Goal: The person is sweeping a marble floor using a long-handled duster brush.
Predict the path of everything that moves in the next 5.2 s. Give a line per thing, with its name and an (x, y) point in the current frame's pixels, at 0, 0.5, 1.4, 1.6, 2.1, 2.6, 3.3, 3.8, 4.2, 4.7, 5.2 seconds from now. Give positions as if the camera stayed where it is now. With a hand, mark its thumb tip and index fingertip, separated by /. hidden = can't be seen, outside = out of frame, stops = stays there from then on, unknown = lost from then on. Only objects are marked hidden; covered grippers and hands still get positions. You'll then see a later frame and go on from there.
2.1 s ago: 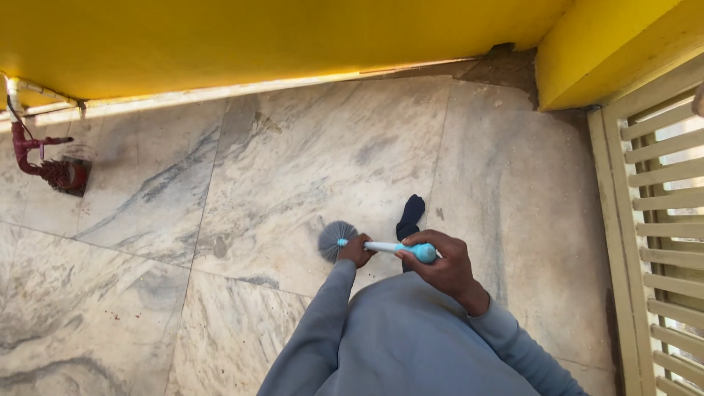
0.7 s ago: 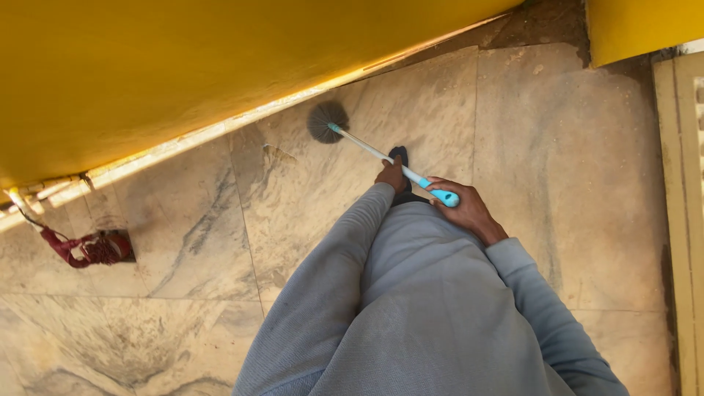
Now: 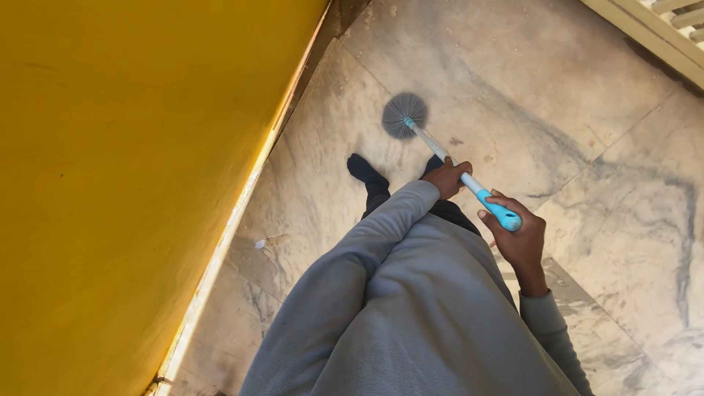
long-handled duster brush with round grey head: (440, 154) (385, 169) (597, 223) (620, 204) (508, 132) (648, 190) (578, 181) (648, 248) (684, 236) (657, 219) outside
left hand: (466, 185)/(471, 176) (411, 187)/(401, 168) (569, 253)/(574, 241) (591, 233)/(594, 218) (497, 160)/(491, 135) (608, 220)/(616, 209) (545, 215)/(547, 200) (609, 281)/(611, 271) (618, 258)/(627, 251) (605, 244)/(613, 234) (686, 297)/(691, 292)
right hand: (482, 214)/(489, 200) (442, 214)/(439, 198) (639, 282)/(648, 278) (678, 260)/(684, 252) (579, 183)/(581, 168) outside (655, 255)/(656, 241) (694, 312)/(699, 301) outside outside outside

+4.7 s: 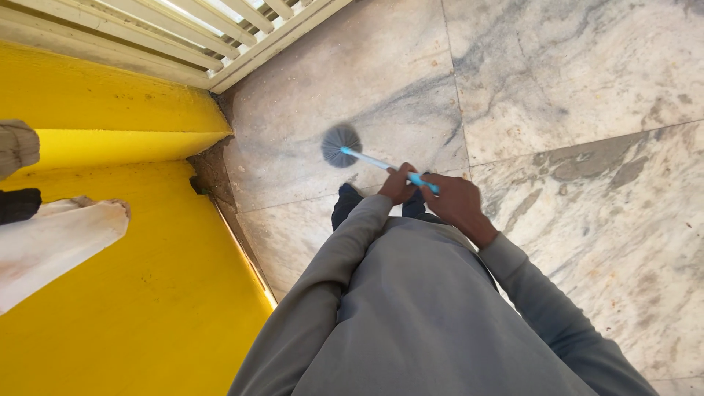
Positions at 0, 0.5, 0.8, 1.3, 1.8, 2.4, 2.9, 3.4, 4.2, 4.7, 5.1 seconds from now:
long-handled duster brush with round grey head: (380, 164) (462, 131) (366, 102) (271, 115) (373, 73) (291, 48) (355, 10) outside outside outside outside
left hand: (419, 185)/(414, 174) (489, 172)/(490, 162) (392, 125)/(393, 116) (319, 134)/(306, 124) (416, 120)/(410, 108) (345, 82)/(337, 76) (401, 61)/(390, 52) (451, 26)/(453, 15) (352, 16)/(343, 13) outside (390, 19)/(385, 6)
right hand: (422, 187)/(423, 179) (480, 157)/(484, 159) (367, 125)/(373, 117) (309, 113)/(303, 102) (387, 93)/(395, 80) (327, 46)/(331, 37) outside outside outside outside outside

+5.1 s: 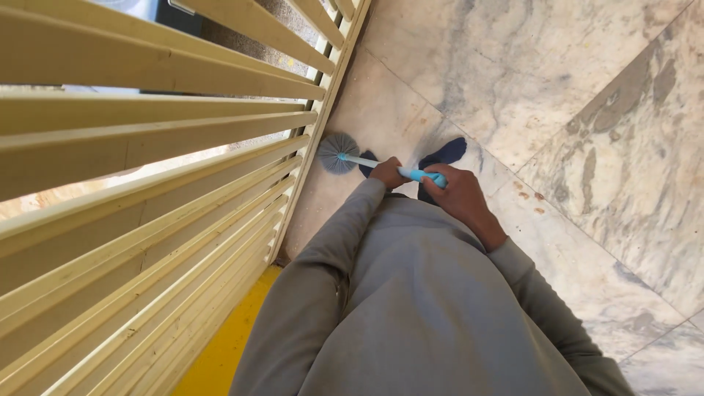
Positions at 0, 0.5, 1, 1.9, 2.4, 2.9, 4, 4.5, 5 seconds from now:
long-handled duster brush with round grey head: (374, 164) (558, 111) (577, 112) (657, 17) (554, 154) (582, 114) (548, 156) (643, 116) (696, 68)
left hand: (415, 180)/(399, 168) (566, 149)/(564, 138) (563, 154)/(555, 142) (584, 77)/(595, 70) (492, 166)/(496, 168) (513, 123)/(511, 127) (498, 149)/(497, 160) (555, 131)/(554, 131) (601, 100)/(608, 102)
right hand: (429, 178)/(434, 169) (630, 152)/(640, 150) (682, 125)/(684, 129) (703, 32)/outside (585, 185)/(565, 189) (582, 130)/(564, 134) (550, 140)/(536, 146) (694, 145)/(671, 138) outside

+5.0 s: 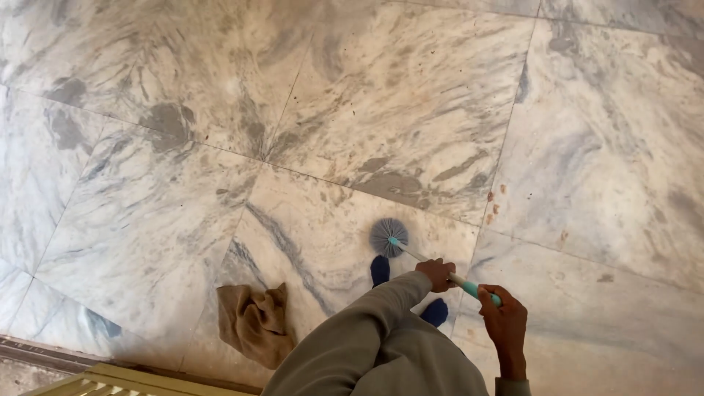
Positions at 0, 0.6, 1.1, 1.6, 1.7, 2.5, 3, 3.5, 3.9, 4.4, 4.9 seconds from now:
long-handled duster brush with round grey head: (430, 264) (452, 309) (432, 290) (412, 287) (407, 284) (402, 279) (429, 287) (417, 272) (406, 264) (472, 272) (398, 229)
left hand: (456, 286)/(451, 274) (467, 317)/(464, 309) (453, 300)/(447, 291) (438, 295)/(433, 288) (431, 290)/(425, 284) (420, 294)/(420, 285) (446, 302)/(443, 298) (437, 285)/(426, 272) (435, 290)/(430, 263) (493, 291)/(491, 287) (425, 244)/(421, 239)
right hand: (482, 285)/(482, 284) (477, 331)/(479, 329) (480, 312)/(478, 308) (448, 302)/(448, 298) (434, 301)/(436, 300) (438, 314)/(444, 281) (473, 321)/(470, 317) (457, 291)/(453, 288) (462, 284)/(456, 280) unknown

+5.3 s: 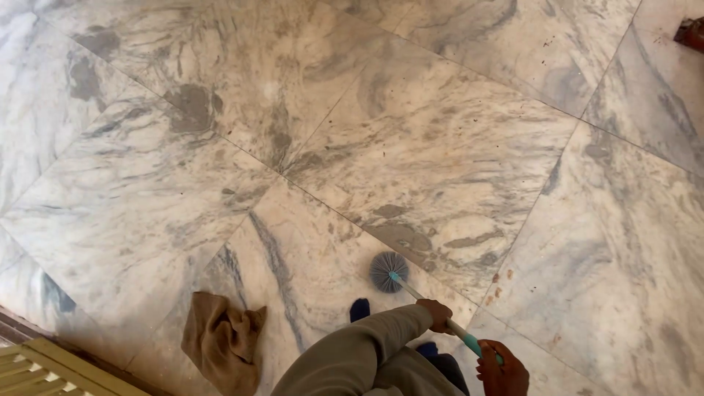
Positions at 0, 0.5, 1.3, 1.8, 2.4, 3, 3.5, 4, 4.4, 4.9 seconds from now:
long-handled duster brush with round grey head: (431, 308) (437, 289) (473, 320) (474, 308) (494, 308) (524, 327) (435, 232) (536, 281) (485, 242) (438, 207)
left hand: (453, 337)/(442, 325) (455, 309)/(441, 301) (471, 332)/(470, 316) (468, 318)/(470, 314) (489, 318)/(480, 307) (526, 353)/(520, 341) (437, 256)/(437, 247) (522, 313)/(526, 308) (505, 277)/(498, 268) (451, 229)/(440, 220)
right hand: (481, 342)/(478, 345) (494, 324)/(489, 323) (528, 360)/(523, 360) (528, 340)/(520, 337) (586, 353)/(575, 351) (585, 378)/(574, 376) (502, 258)/(492, 259) (509, 295)/(511, 296) (531, 278)/(526, 279) (521, 241)/(509, 242)

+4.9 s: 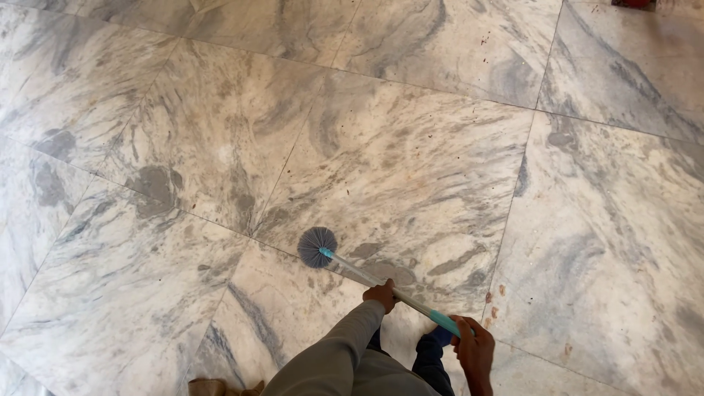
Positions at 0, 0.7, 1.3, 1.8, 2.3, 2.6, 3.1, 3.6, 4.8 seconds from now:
long-handled duster brush with round grey head: (380, 285) (528, 314) (406, 253) (514, 269) (488, 218) (430, 185) (382, 182) (541, 148) (450, 136)
left hand: (403, 300)/(392, 289) (545, 350)/(528, 337) (429, 281)/(420, 268) (513, 300)/(512, 295) (507, 251)/(500, 245) (460, 213)/(456, 207) (406, 209)/(397, 193) (541, 189)/(533, 184) (469, 156)/(461, 157)
right hand: (461, 320)/(452, 320) (546, 348)/(545, 354) (469, 284)/(462, 284) (532, 306)/(533, 307) (508, 222)/(508, 226) (466, 172)/(464, 178) (452, 167)/(445, 174) (575, 134)/(574, 139) (523, 102)/(516, 111)

